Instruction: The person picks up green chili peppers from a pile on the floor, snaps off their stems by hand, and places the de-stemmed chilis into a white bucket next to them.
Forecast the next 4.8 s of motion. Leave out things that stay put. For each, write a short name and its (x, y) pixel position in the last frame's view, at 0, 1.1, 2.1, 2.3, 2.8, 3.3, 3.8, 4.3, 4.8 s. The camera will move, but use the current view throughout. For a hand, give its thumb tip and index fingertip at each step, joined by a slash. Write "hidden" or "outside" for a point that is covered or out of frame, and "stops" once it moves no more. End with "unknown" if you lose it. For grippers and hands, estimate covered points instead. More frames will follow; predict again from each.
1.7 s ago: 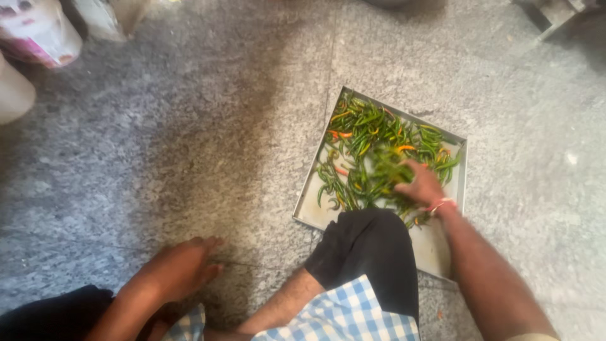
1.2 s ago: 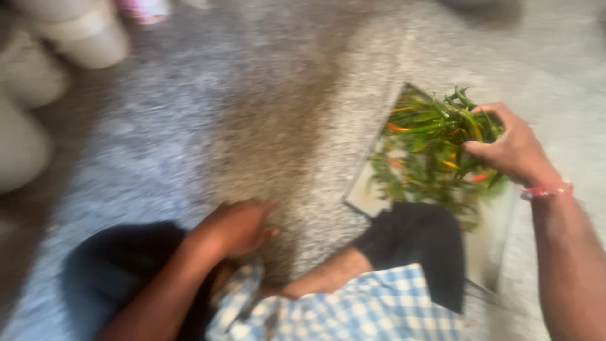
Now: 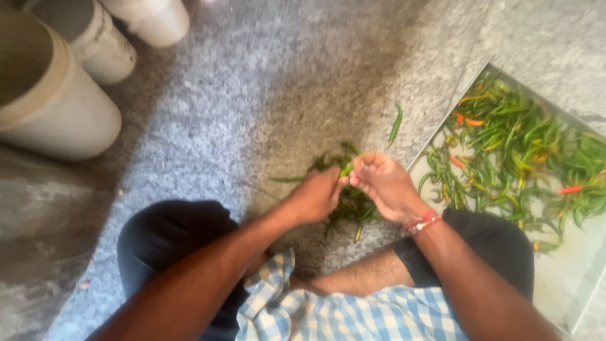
small bunch of green chilies: (346, 170) (318, 155) (321, 158) (338, 150) (316, 160) (301, 143) (311, 149) (334, 163) (276, 126)
left hand: (346, 182)/(336, 182) (325, 165)/(319, 159) (332, 165)/(321, 157) (338, 170)/(333, 152) (322, 171)/(318, 174) (312, 152)/(309, 155) (315, 159)/(313, 151) (338, 178)/(338, 166) (292, 137)/(276, 134)
right hand: (359, 166)/(357, 161) (396, 134)/(397, 133) (356, 148)/(363, 146) (379, 137)/(392, 138) (349, 174)/(347, 171) (360, 151)/(365, 151) (338, 143)/(346, 147) (350, 158)/(351, 155) (321, 152)/(320, 148)

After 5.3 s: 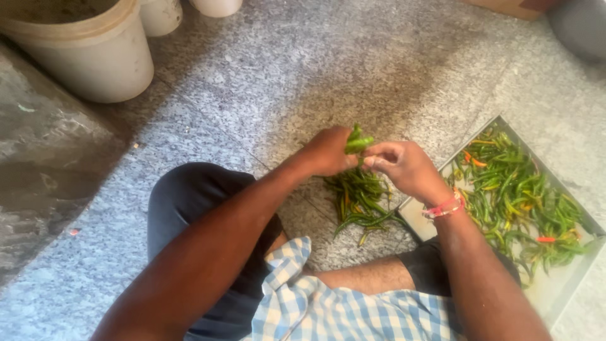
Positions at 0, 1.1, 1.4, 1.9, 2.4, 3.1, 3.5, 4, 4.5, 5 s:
large open white bucket: (80, 38) (80, 38) (80, 38) (80, 38) (61, 30) (202, 42) (180, 59) stops
small bunch of green chilies: (357, 141) (381, 177) (381, 177) (381, 177) hidden hidden hidden hidden hidden hidden
small bunch of green chilies: hidden hidden hidden hidden hidden hidden hidden (342, 155) (352, 182) (339, 183)
left hand: (359, 164)/(352, 148) (340, 199)/(340, 193) (332, 206)/(328, 198) (224, 37)/(224, 34) (234, 27)/(230, 8) (368, 132)/(363, 124) (349, 178)/(341, 190) (341, 164)/(338, 166) (347, 193)/(344, 184) (326, 195)/(324, 193)
right hand: (366, 163)/(365, 161) (364, 186)/(372, 192) (362, 187)/(369, 195) (377, 197)/(383, 202) (425, 197)/(426, 202) (406, 176)/(402, 184) (365, 179)/(363, 178) (361, 193)/(350, 181) (360, 188)/(358, 176) (341, 212)/(344, 200)

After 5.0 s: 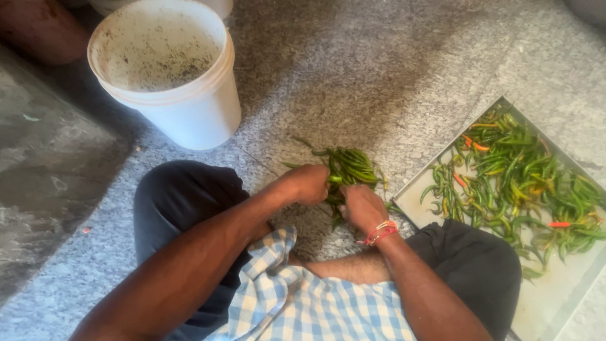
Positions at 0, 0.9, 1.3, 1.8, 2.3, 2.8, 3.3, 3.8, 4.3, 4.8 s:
small bunch of green chilies: (334, 179) (342, 179) (283, 83) hidden hidden hidden hidden hidden hidden hidden
small bunch of green chilies: hidden hidden (370, 216) (366, 186) (353, 169) (341, 152) (338, 153) (341, 159) (307, 115) (336, 155)
left hand: (321, 191)/(320, 190) (345, 191)/(338, 191) (292, 87)/(291, 72) (350, 163)/(350, 155) (317, 166)/(314, 144) (334, 162)/(331, 162) (340, 172)/(338, 166) (345, 173)/(336, 174) (305, 130)/(302, 135) (326, 167)/(324, 156)
right hand: (339, 208)/(343, 195) (355, 182)/(345, 168) (358, 185)/(348, 178) (380, 163)/(374, 158) (336, 192)/(342, 185) (347, 179)/(345, 179) (361, 171)/(364, 164) (353, 168)/(358, 169) (325, 165)/(329, 163) (346, 173)/(343, 165)

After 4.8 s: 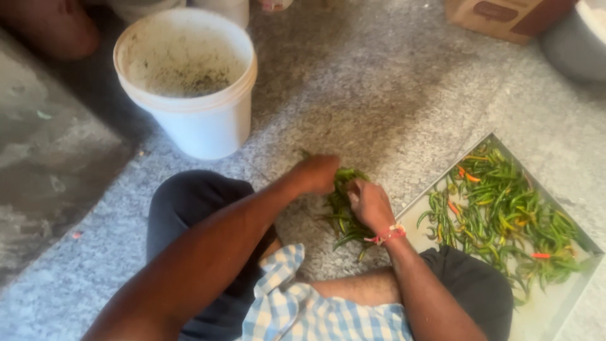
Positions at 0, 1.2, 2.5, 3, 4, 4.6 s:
small bunch of green chilies: (341, 174) (351, 174) (350, 182) (362, 178) (345, 177) (366, 191)
left hand: (331, 185)/(329, 174) (363, 188)/(357, 193) (348, 191)/(342, 198) (365, 185)/(356, 198) (337, 185)/(337, 178) (369, 196)/(358, 206)
right hand: (350, 192)/(348, 184) (365, 177)/(364, 178) (360, 182)/(362, 182) (372, 174)/(372, 176) (373, 190)/(375, 186) (376, 180)/(378, 180)

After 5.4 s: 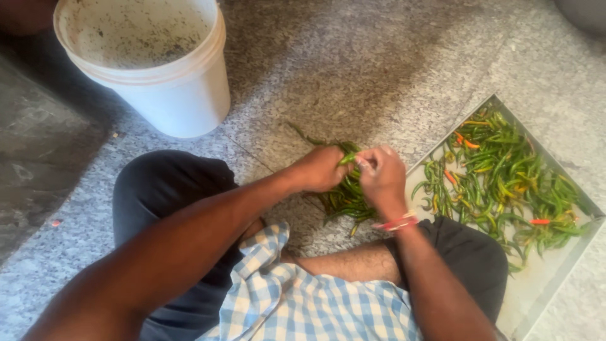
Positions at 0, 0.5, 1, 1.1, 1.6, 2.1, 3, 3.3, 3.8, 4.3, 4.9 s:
small bunch of green chilies: (347, 158) (327, 134) (348, 144) (343, 146) (337, 140) (344, 163) (330, 141) (345, 164) (317, 133) (339, 157) (327, 134)
left hand: (351, 172)/(342, 177) (329, 143)/(324, 142) (353, 160)/(344, 160) (347, 159)/(339, 162) (333, 154)/(330, 147) (343, 177)/(336, 168) (336, 160)/(325, 145) (340, 165)/(336, 159) (323, 148)/(312, 138) (344, 176)/(336, 168) (333, 151)/(327, 148)
right hand: (359, 159)/(359, 158) (342, 140)/(343, 139) (358, 143)/(361, 141) (359, 141)/(359, 137) (381, 133)/(377, 125) (359, 162)/(357, 161) (356, 134)/(357, 131) (359, 169)/(355, 168) (330, 180)/(342, 176) (364, 154)/(359, 147) (340, 191)/(340, 184)

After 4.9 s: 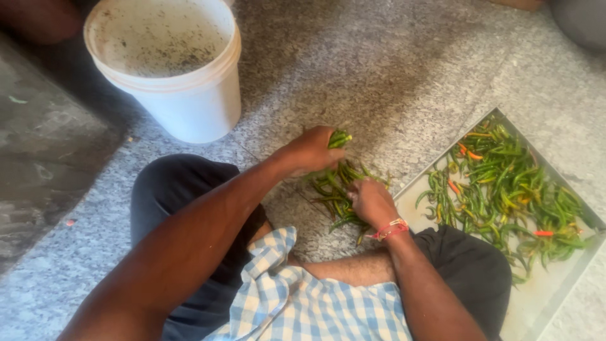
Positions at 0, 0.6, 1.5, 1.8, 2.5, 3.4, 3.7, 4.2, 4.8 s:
small bunch of green chilies: (338, 139) (341, 156) (332, 131) hidden hidden hidden hidden hidden hidden
small bunch of green chilies: hidden (348, 193) (364, 182) (364, 183) (344, 142) (353, 162) (345, 155) (362, 174) outside
left hand: (343, 156)/(338, 153) (351, 175)/(353, 175) (344, 144)/(340, 138) (226, 20)/outside (345, 159)/(342, 164) (355, 178)/(351, 186) (341, 172)/(339, 177) (348, 170)/(353, 166) outside
right hand: (350, 195)/(350, 188) (360, 160)/(339, 164) (368, 173)/(363, 167) (368, 173)/(363, 170) (356, 180)/(354, 173) (366, 165)/(368, 165) (362, 202)/(364, 194) (373, 182)/(368, 172) (380, 167)/(383, 166)

